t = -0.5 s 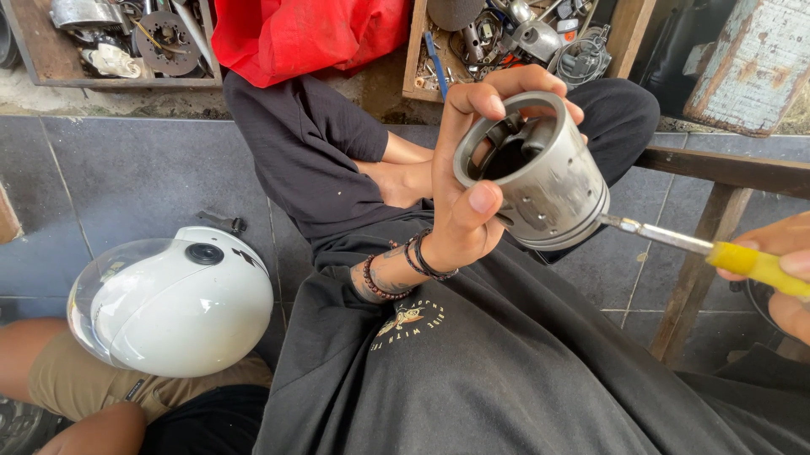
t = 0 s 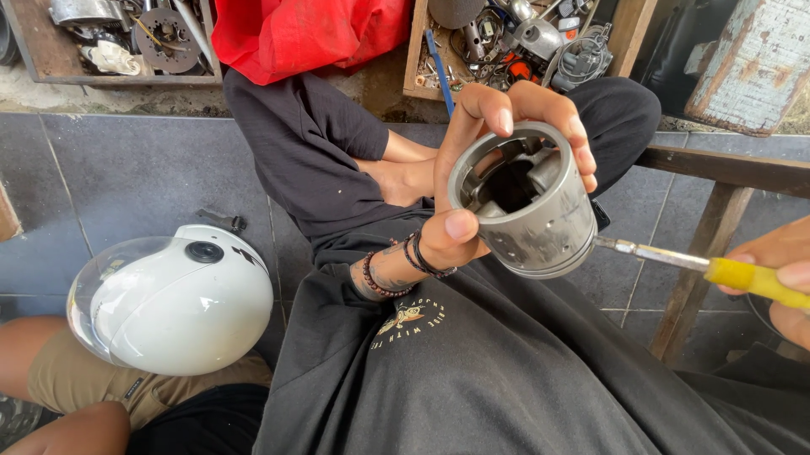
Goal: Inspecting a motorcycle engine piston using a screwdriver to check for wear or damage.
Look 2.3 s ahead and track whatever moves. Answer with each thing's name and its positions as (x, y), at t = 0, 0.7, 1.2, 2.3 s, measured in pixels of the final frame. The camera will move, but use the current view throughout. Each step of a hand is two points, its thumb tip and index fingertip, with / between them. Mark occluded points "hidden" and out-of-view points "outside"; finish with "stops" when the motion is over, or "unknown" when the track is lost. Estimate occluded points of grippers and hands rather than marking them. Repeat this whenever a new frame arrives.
silver metal engine piston: (524, 200) (524, 225) (533, 227) (561, 92)
yellow-handled screwdriver: (709, 267) (701, 256) (697, 266) (728, 148)
left hand: (472, 230)/(506, 131) (488, 257)/(528, 166) (493, 259)/(536, 168) (470, 104)/(537, 78)
right hand: (770, 305)/(767, 270) (760, 260)/(754, 234) (745, 256)/(744, 228) (778, 182)/(737, 182)

